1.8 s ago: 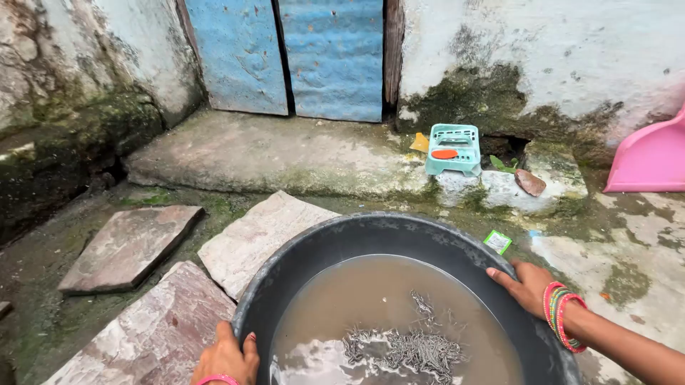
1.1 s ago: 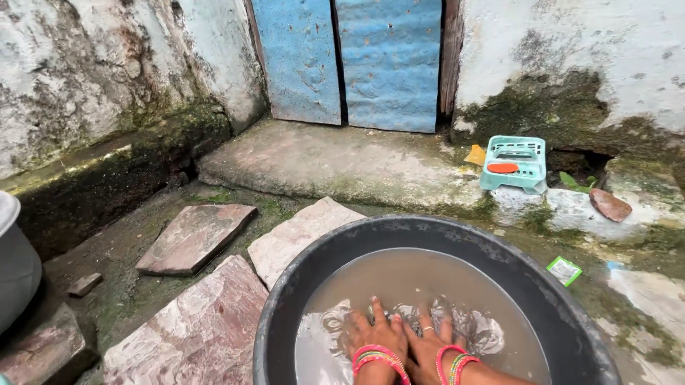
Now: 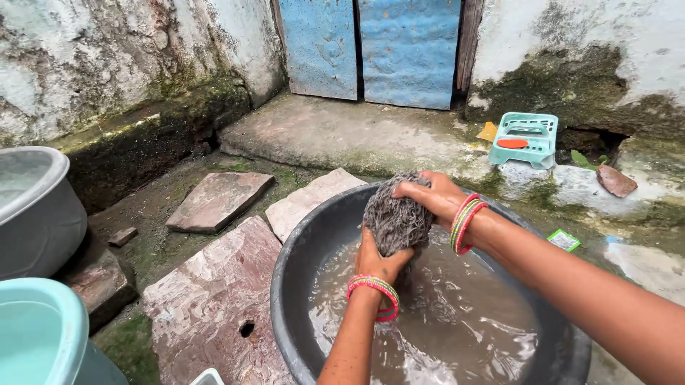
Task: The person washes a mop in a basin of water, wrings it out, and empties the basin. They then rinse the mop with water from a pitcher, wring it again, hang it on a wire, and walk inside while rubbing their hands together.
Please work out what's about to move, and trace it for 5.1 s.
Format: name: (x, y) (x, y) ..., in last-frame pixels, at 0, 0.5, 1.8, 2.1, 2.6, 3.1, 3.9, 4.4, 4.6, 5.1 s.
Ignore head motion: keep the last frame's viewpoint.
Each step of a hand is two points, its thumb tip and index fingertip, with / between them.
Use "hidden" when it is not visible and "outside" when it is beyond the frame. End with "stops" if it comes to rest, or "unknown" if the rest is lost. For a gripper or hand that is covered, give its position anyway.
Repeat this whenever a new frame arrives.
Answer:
grey string mop head: (398, 217) (423, 255) (391, 283) (388, 219) (394, 181) (385, 205) (415, 225) (405, 247) (409, 240) (320, 200)
left hand: (412, 252)/(369, 222) (361, 226)/(349, 224) (409, 306)/(389, 260) (415, 238)/(355, 194) (381, 158)/(369, 155) (357, 173)/(362, 173) (366, 185)/(371, 181) (411, 230)/(395, 224) (412, 237)/(400, 223) (325, 168)/(307, 146)
right hand: (395, 189)/(411, 181) (437, 225)/(463, 216) (409, 281)/(413, 267) (388, 175)/(383, 179) (418, 190)/(397, 205) (417, 188)/(380, 208) (422, 207)/(401, 234) (390, 269)/(391, 255) (396, 284)/(400, 267) (425, 233)/(419, 220)

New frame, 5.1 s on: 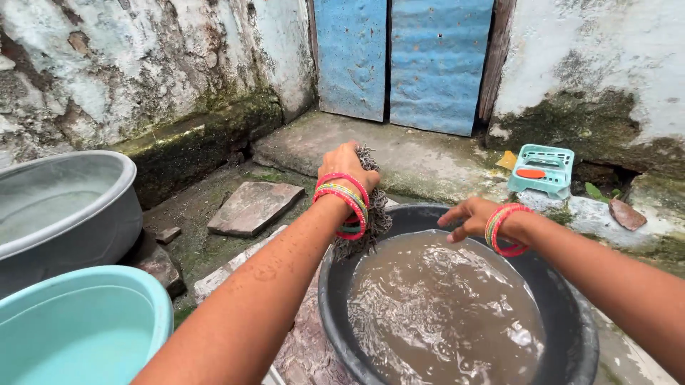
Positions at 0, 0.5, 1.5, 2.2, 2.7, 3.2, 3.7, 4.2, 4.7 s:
grey string mop head: (364, 209) (319, 216) (239, 225) (245, 227) (246, 225) (239, 227) (269, 218) (329, 292) (329, 292)
black plastic basin: (455, 299) (474, 292) (405, 220) (393, 204) (322, 177) (347, 181) (367, 247) (350, 257) (350, 257)
left hand: (372, 182)/(356, 162) (312, 184)/(300, 180) (234, 198)/(221, 197) (241, 204)/(230, 199) (241, 198)/(226, 194) (234, 200)/(216, 192) (267, 188)/(253, 185) (276, 213)/(263, 201) (70, 341)/(75, 331)
right hand: (451, 244)/(445, 232) (584, 299)/(597, 299) (471, 130)/(476, 137) (451, 141)/(466, 126) (349, 141)/(349, 107) (382, 143)/(388, 109) (443, 252)/(461, 246) (338, 245)/(347, 217) outside

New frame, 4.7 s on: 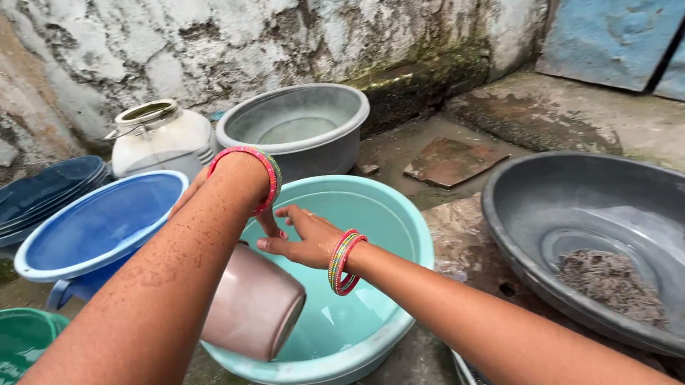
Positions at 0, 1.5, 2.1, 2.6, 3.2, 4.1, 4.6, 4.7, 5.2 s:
grey string mop head: (610, 283) (610, 283) (603, 282) (638, 238) (605, 279) (605, 279) (605, 279) (605, 279) (616, 273)
pink plastic pitcher: (248, 303) (627, 187) outside outside (592, 124) (336, 254) (403, 175) (474, 160) outside
left hand: (338, 237)/(334, 231) (486, 119)/(490, 130) (637, 273)/(604, 246) (642, 171)/(591, 165) (482, 137)/(471, 147) (294, 242)/(295, 255) (353, 192)/(353, 205) (402, 174)/(396, 188) (613, 241)/(603, 244)
right hand: (262, 245)/(284, 214) (639, 221)/(626, 189) outside outside (590, 115)/(588, 83) (339, 261)/(344, 251) (433, 201)/(425, 184) (510, 190)/(497, 169) outside

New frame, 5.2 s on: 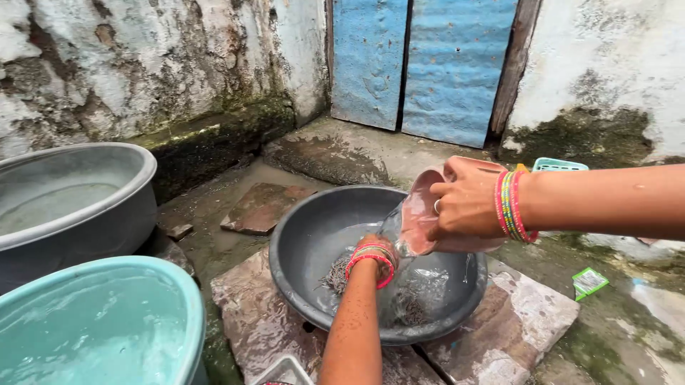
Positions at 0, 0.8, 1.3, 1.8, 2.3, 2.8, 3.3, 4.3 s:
grey string mop head: (375, 287) (435, 302) (435, 302) (435, 302) (411, 299) (398, 246) (442, 301) (437, 258)
black plastic basin: (377, 263) (373, 266) (371, 273) (395, 294) stops
pink plastic pitcher: (449, 212) (544, 240) (541, 295) (551, 293) (559, 295) stops
left hand: (389, 251)/(386, 254) (456, 282)/(437, 285) (434, 350)/(435, 332) outside/(449, 371) (391, 328)/(378, 305) (393, 290)/(379, 268) (412, 338)/(393, 302) (345, 252)/(326, 258)
right hand: (447, 244)/(449, 240) (533, 244)/(527, 230) (520, 298)/(530, 290) (538, 307)/(547, 296) (417, 318)/(382, 302) (417, 287)/(395, 261) (437, 353)/(432, 322) (431, 237)/(427, 225)

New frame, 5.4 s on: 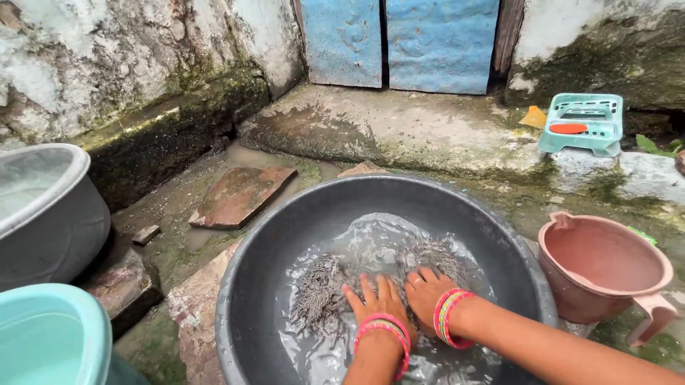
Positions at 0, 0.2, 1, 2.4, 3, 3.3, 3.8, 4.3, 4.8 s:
grey string mop head: (375, 287) (388, 303) (390, 251) (381, 260) (348, 244) (380, 238) (387, 282) (383, 272) (375, 204)
left hand: (406, 319)/(386, 279) (410, 344)/(404, 323) (347, 245)/(312, 222) (362, 263)/(338, 242) (369, 272)/(339, 243) (349, 253)/(323, 220) (410, 298)/(374, 247) (413, 286)/(378, 241) (414, 282)/(351, 218)
right hand: (425, 313)/(414, 288) (445, 380)/(419, 338) (413, 221)/(427, 224) (413, 253)/(402, 236) (340, 186)/(336, 196) (419, 217)/(426, 205) (420, 260)/(404, 245) (425, 267)/(424, 248) (374, 111)/(370, 124)

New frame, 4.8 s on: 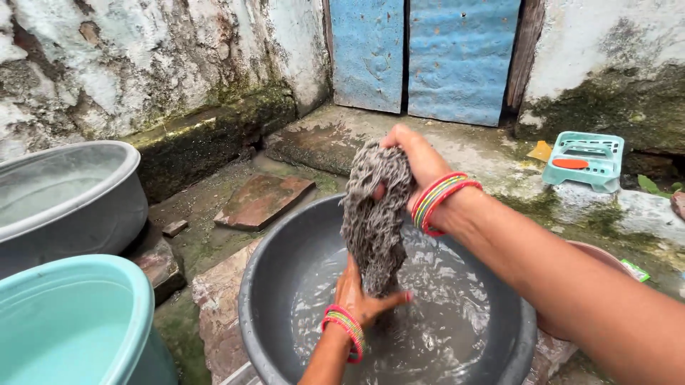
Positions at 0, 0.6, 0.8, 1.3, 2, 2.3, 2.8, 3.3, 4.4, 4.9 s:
grey string mop head: (377, 219) (407, 225) (392, 228) (409, 222) (422, 206) (414, 218) (421, 193) (413, 193) (303, 224) (287, 206)
left hand: (408, 294)/(356, 232) (392, 196)/(386, 187) (351, 188)/(331, 177) (442, 248)/(407, 195) (445, 207)/(416, 196) (433, 201)/(404, 193) (444, 194)/(413, 178) (432, 190)/(402, 178) (293, 167)/(293, 172) (291, 149)/(286, 153)
right hand: (381, 142)/(377, 153) (417, 267)/(393, 294) (394, 269)/(365, 280) (437, 198)/(389, 220) (426, 204)/(404, 215) (430, 199)/(400, 214) (411, 190)/(391, 207) (411, 190)/(392, 203) (404, 252)/(409, 237) (275, 361)/(282, 347)

